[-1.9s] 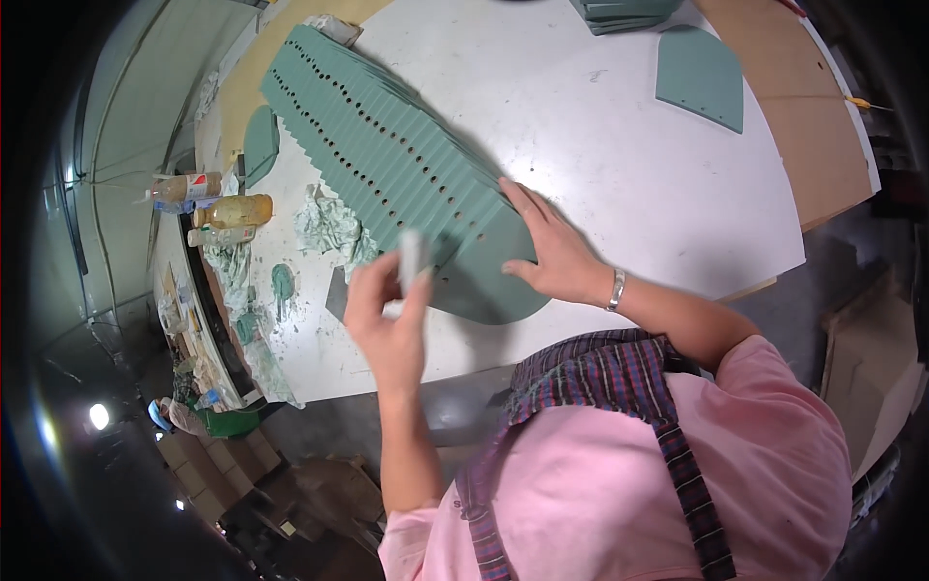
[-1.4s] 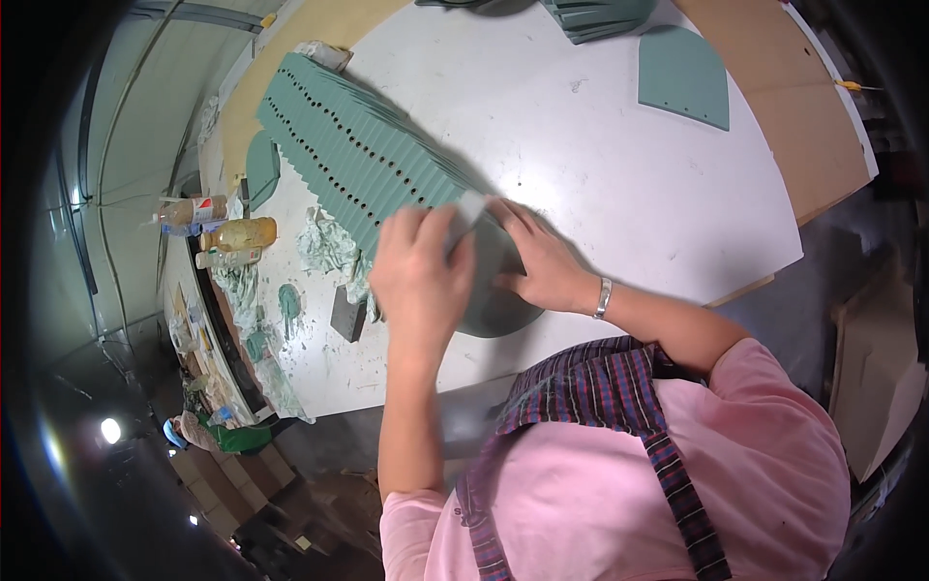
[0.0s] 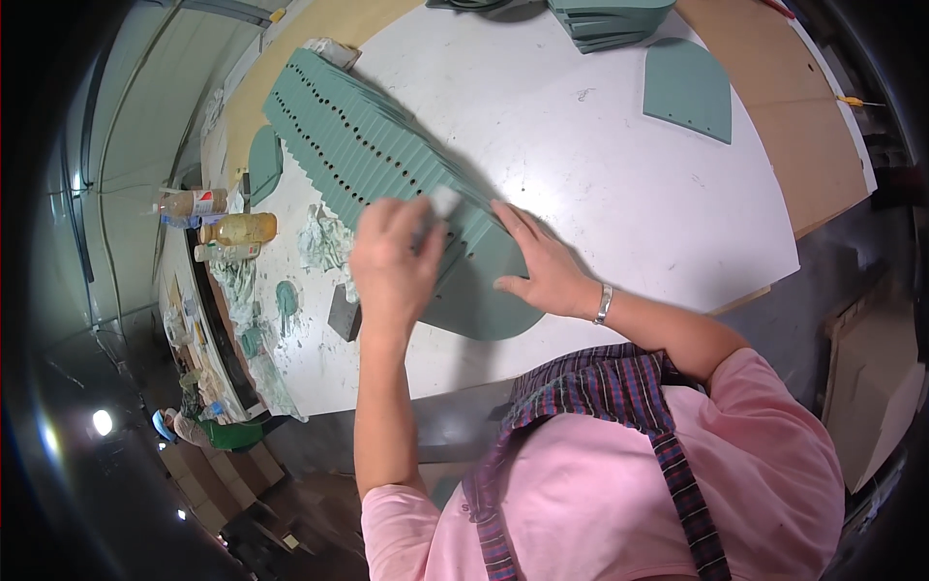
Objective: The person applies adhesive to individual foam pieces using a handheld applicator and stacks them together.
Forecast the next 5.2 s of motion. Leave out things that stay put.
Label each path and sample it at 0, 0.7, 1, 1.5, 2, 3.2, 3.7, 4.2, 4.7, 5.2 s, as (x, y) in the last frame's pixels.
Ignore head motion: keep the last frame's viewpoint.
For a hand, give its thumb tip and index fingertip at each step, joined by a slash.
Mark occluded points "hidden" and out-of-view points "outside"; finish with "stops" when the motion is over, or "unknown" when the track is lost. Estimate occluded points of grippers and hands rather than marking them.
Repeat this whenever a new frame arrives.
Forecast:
small white-grey applicator block: (441, 205) (394, 174) (404, 166) (351, 144) (350, 144) (325, 210) (350, 230) (415, 219) (387, 223) (375, 274)
left hand: (434, 226)/(426, 207) (391, 196)/(383, 177) (399, 188)/(394, 167) (352, 163)/(344, 148) (348, 153)/(343, 139) (332, 223)/(321, 214) (355, 251)/(346, 237) (414, 239)/(403, 227) (384, 244)/(372, 230) (382, 290)/(364, 280)

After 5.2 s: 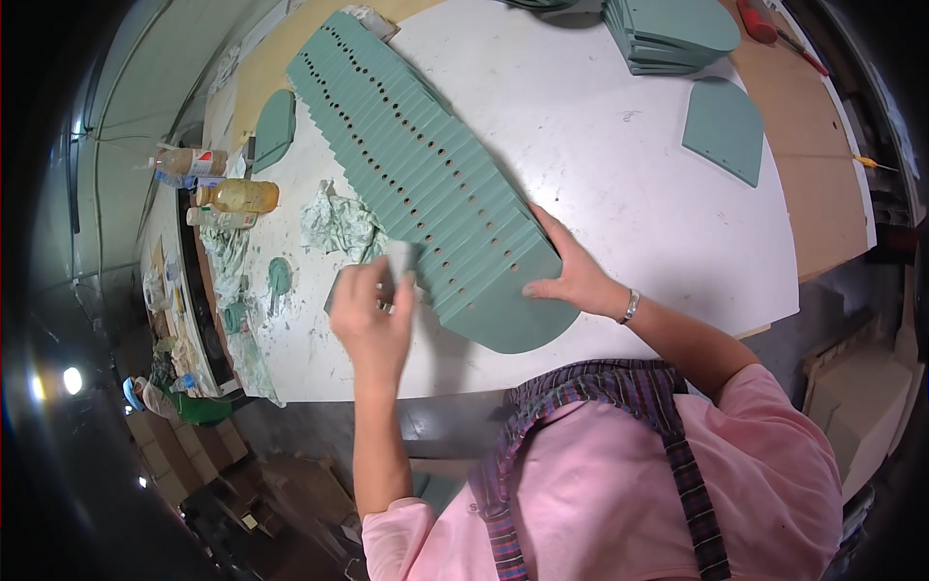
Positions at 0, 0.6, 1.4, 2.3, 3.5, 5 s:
small white-grey applicator block: (399, 261) (416, 268) (415, 252) (495, 242) (385, 81) (301, 128)
left hand: (403, 280)/(386, 266) (405, 291)/(403, 267) (408, 271)/(402, 243) (474, 261)/(479, 238) (387, 95)/(375, 85) (309, 129)/(299, 137)

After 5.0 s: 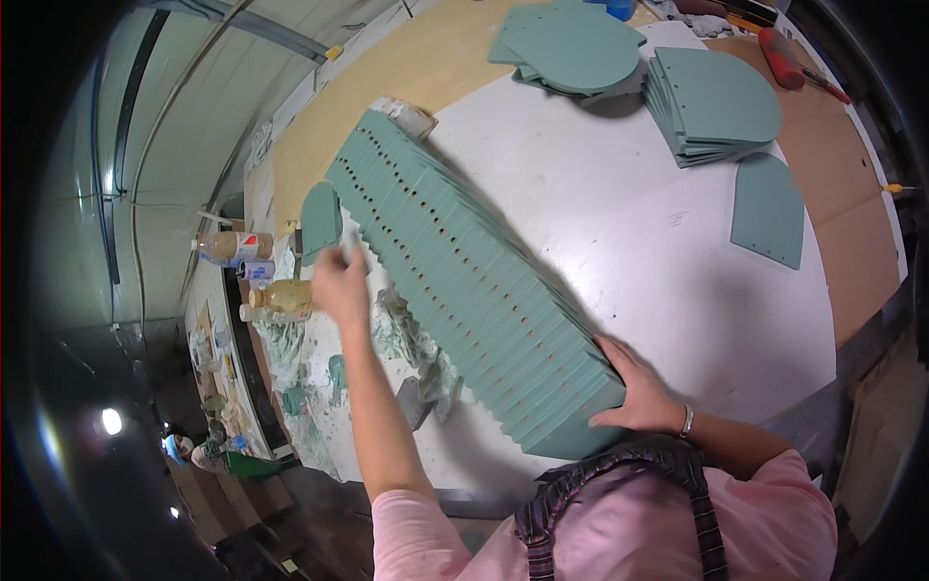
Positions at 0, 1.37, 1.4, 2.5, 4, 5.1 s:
small white-grey applicator block: (351, 244) (387, 221) (383, 221) (394, 231) (440, 186) (419, 235)
left hand: (360, 246)/(350, 252) (370, 237)/(374, 215) (371, 236)/(376, 214) (405, 228)/(387, 233) (430, 201)/(432, 185) (425, 245)/(411, 239)

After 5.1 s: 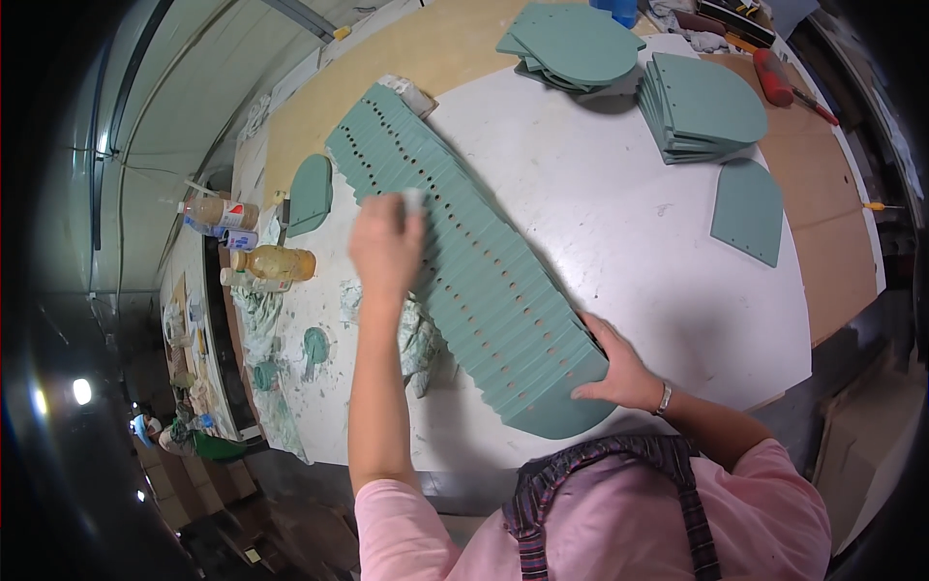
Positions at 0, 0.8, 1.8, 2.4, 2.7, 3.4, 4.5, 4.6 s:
small white-grey applicator block: (412, 202) (430, 209) (392, 255) (458, 204) (446, 239) (371, 271) (473, 208) (445, 282)
left hand: (417, 213)/(404, 206) (424, 222)/(426, 205) (393, 265)/(387, 247) (458, 208)/(436, 207) (454, 247)/(434, 244) (379, 280)/(366, 273) (464, 212)/(473, 196) (438, 284)/(446, 267)

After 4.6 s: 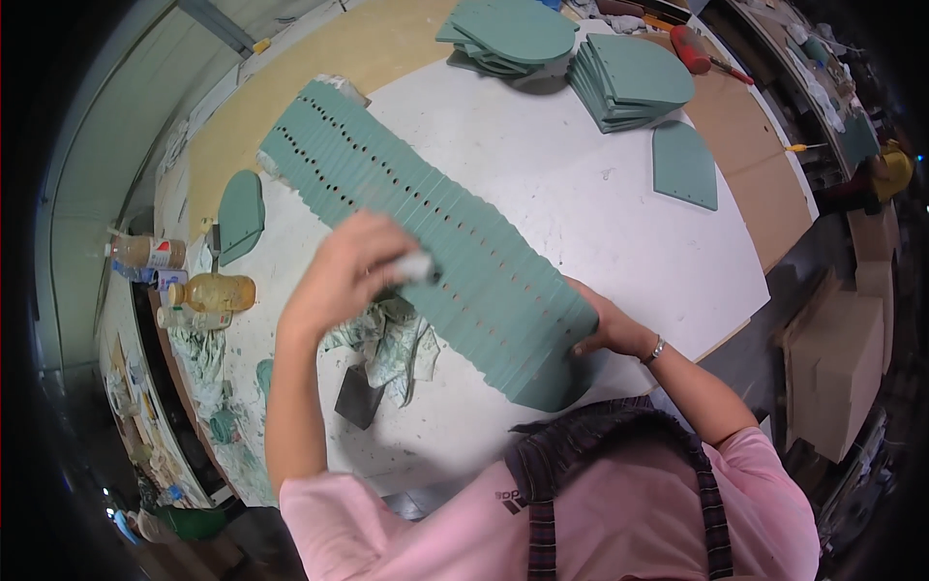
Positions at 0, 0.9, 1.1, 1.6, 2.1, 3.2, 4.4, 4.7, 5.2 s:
small white-grey applicator block: (415, 267) (453, 251) (461, 235) (469, 213) (525, 226) (487, 357) (320, 116) (332, 101) (283, 137)
left hand: (409, 271)/(414, 251) (429, 262)/(441, 241) (442, 249)/(449, 236) (450, 229)/(455, 209) (511, 229)/(522, 214) (472, 363)/(485, 342) (325, 125)/(317, 122) (333, 108)/(323, 105) (290, 137)/(279, 139)

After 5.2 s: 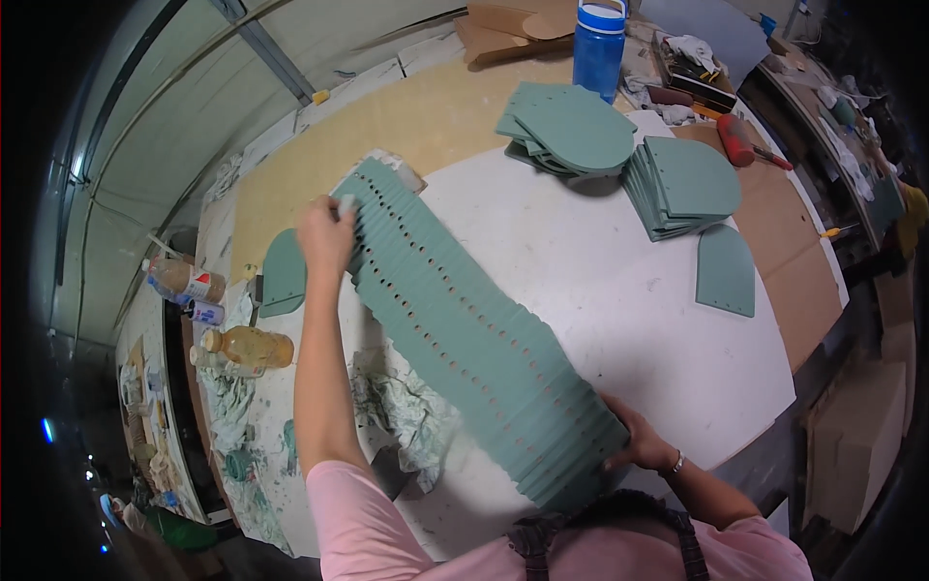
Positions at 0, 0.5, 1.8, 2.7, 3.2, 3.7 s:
small white-grey applicator block: (347, 208) (369, 234) (326, 210) (331, 197) (361, 169) (309, 222)
left hand: (354, 209)/(342, 209) (362, 247)/(364, 231) (312, 206)/(306, 211) (326, 202)/(324, 193) (355, 178)/(357, 164) (311, 223)/(314, 209)

